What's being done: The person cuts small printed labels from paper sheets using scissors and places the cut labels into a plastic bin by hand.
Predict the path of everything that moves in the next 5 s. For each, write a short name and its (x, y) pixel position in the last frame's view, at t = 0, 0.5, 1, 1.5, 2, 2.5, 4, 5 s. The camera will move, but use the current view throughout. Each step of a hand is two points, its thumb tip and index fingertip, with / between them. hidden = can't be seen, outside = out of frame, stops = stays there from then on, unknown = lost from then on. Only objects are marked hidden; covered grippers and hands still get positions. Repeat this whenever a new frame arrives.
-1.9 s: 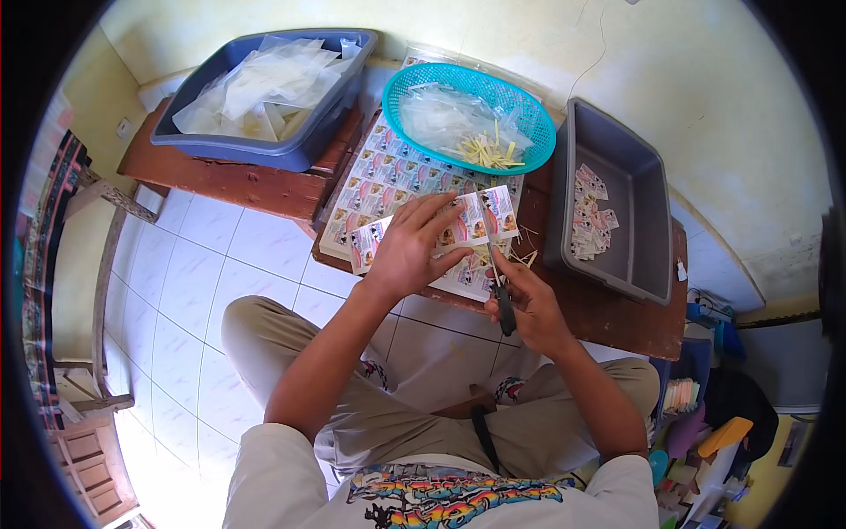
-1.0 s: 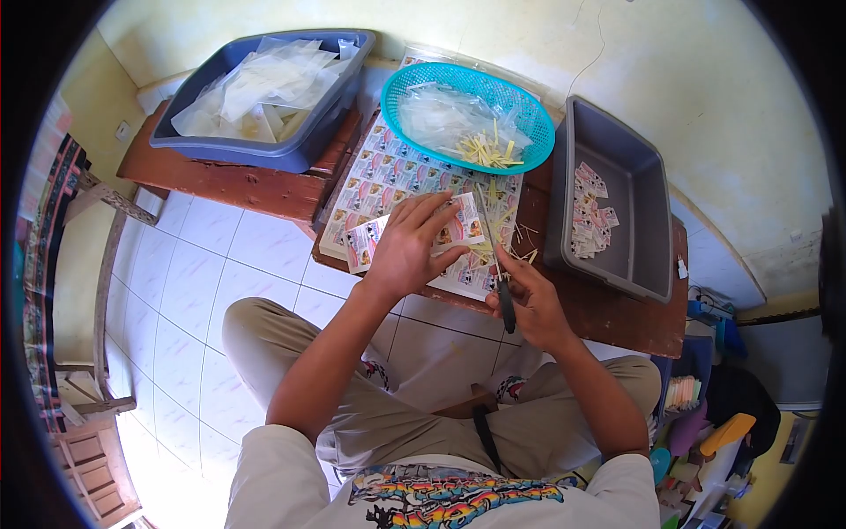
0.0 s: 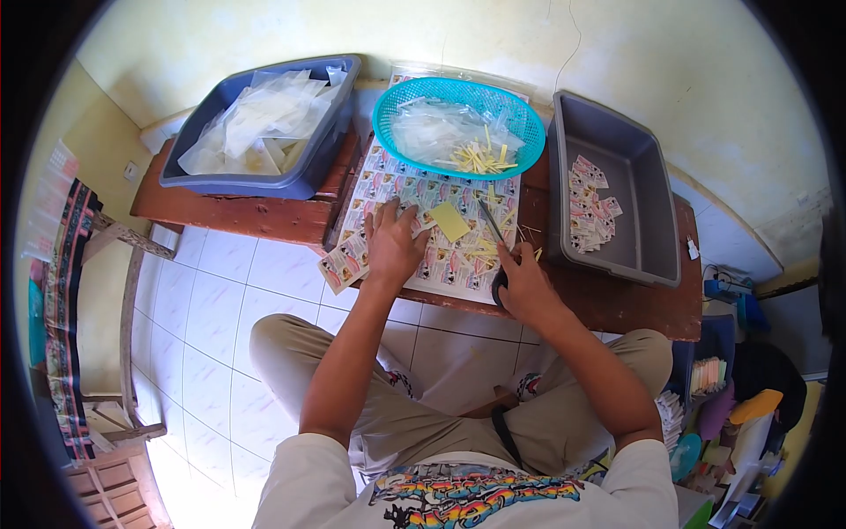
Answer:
black-handled scissors: (502, 246) (498, 240) (496, 263) (496, 263) (496, 263) (496, 263) (498, 245) (502, 254)
small printed label with yellow back: (449, 221) (449, 221) (450, 222) (446, 221) (457, 224) (480, 234) (466, 226) (458, 202)
left hand: (424, 236)/(413, 207) (429, 232)/(426, 206) (434, 239)/(438, 219) (437, 229)/(434, 202) (455, 238)/(445, 213) (466, 253)/(470, 221) (460, 242)/(462, 215) (453, 220)/(450, 192)
right hand: (502, 290)/(502, 245) (505, 277)/(502, 245) (453, 241)/(468, 220) (459, 231)/(467, 219) (478, 228)/(481, 223) (500, 236)/(499, 214) (496, 290)/(505, 247) (490, 303)/(503, 234)

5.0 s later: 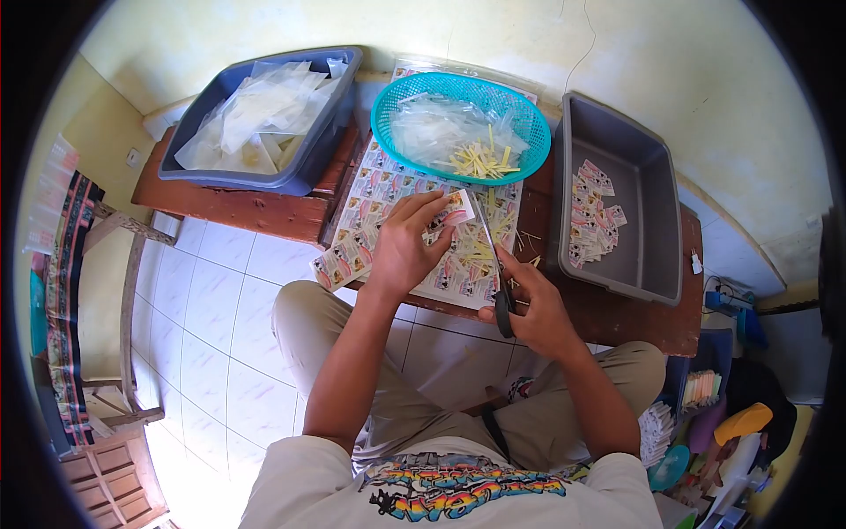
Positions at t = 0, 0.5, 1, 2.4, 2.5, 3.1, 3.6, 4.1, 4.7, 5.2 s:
small printed label with yellow back: (453, 210) (465, 220) (464, 222) stops
left hand: (447, 228)/(446, 199) (460, 238)/(463, 208) stops

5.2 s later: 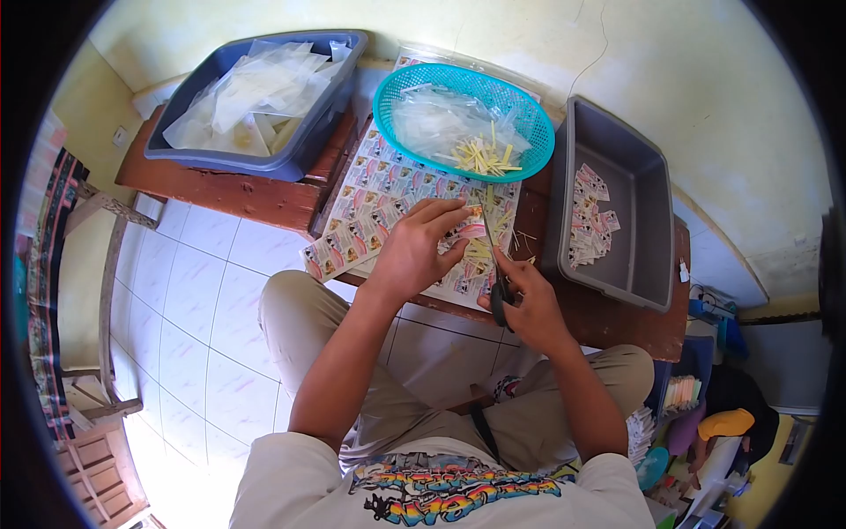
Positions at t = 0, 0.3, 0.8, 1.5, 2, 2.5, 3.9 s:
black-handled scissors: (494, 261) (496, 247) (493, 248) (506, 278) (506, 278) (506, 278) (496, 274)
small printed label with yellow back: (468, 224) (469, 227) (473, 239) (499, 252) (502, 232) stops
left hand: (463, 241)/(470, 210) (460, 244)/(470, 211) (459, 249)/(479, 216) (476, 275)/(514, 241) (483, 268)/(496, 211) (483, 271)/(500, 224) (489, 261)/(499, 231)
right hand: (482, 302)/(496, 248) (490, 297)/(494, 249) (490, 296)/(492, 250) (504, 256)/(505, 243) (512, 249)/(513, 231) (509, 250)/(510, 232) (486, 303)/(501, 262)

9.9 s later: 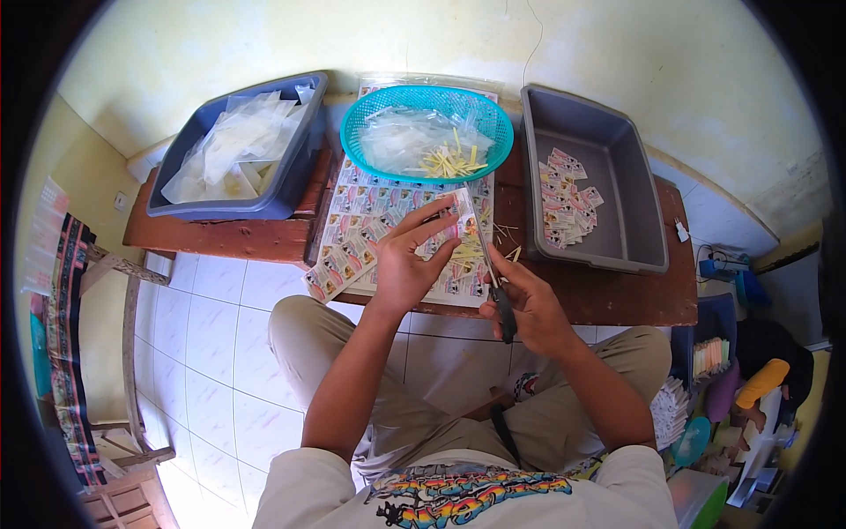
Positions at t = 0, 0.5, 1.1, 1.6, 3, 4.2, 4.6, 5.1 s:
small printed label with yellow back: (459, 216) (461, 218) (467, 221) (468, 221) (458, 218) (465, 230) stops
left hand: (455, 242)/(456, 216) (456, 245)/(460, 219) (461, 249)/(465, 223) (460, 249)/(464, 223) (453, 247)/(455, 219) (455, 259)/(462, 234) (460, 255)/(466, 230) (467, 258)/(465, 223)
right hand: (478, 312)/(487, 244) (481, 309)/(489, 242) (481, 309)/(491, 242) (479, 310)/(491, 242) (473, 297)/(486, 234) (476, 299)/(486, 238) (479, 293)/(494, 232) (479, 305)/(484, 256)

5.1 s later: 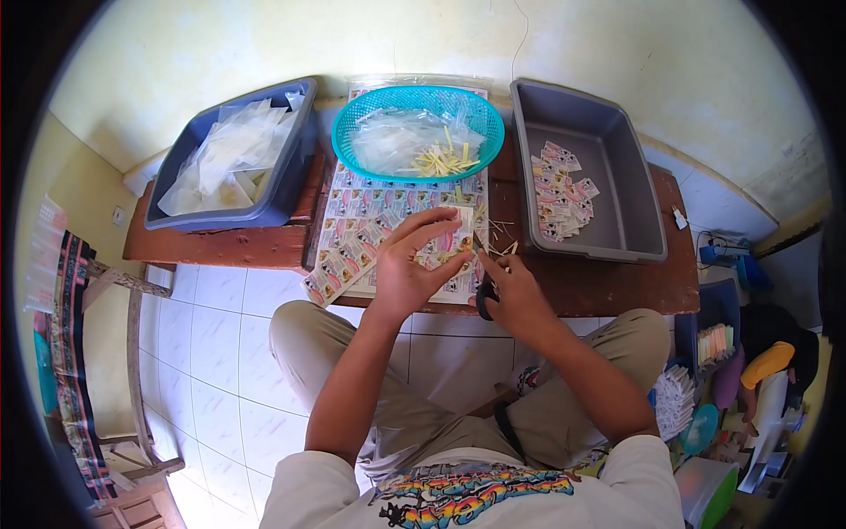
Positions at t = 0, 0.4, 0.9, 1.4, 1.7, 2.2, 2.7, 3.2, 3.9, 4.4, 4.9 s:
black-handled scissors: (485, 264) (480, 255) (477, 261) (477, 261) (477, 261) (477, 261) (472, 254) (478, 256) (488, 266) stops
small printed label with yellow back: (457, 230) (444, 238) (438, 237) (455, 238) (456, 226) (468, 211) (448, 209) (451, 206) (436, 200) (455, 210) (455, 211)
left hand: (462, 256)/(458, 221) (456, 260)/(450, 222) (439, 265)/(447, 230) (448, 275)/(462, 234) (445, 257)/(454, 213) (460, 238)/(472, 201) (445, 232)/(446, 200) (448, 228)/(448, 197) (439, 222)/(434, 192) (452, 233)/(456, 202) (454, 235)/(458, 204)
right hand: (478, 302)/(480, 253) (483, 290)/(474, 249) (480, 276)/(476, 238) (473, 234)/(467, 214) (476, 227)/(470, 207) (489, 222)/(481, 199) (477, 291)/(484, 248) (488, 293)/(487, 246) (477, 303)/(484, 238) stops

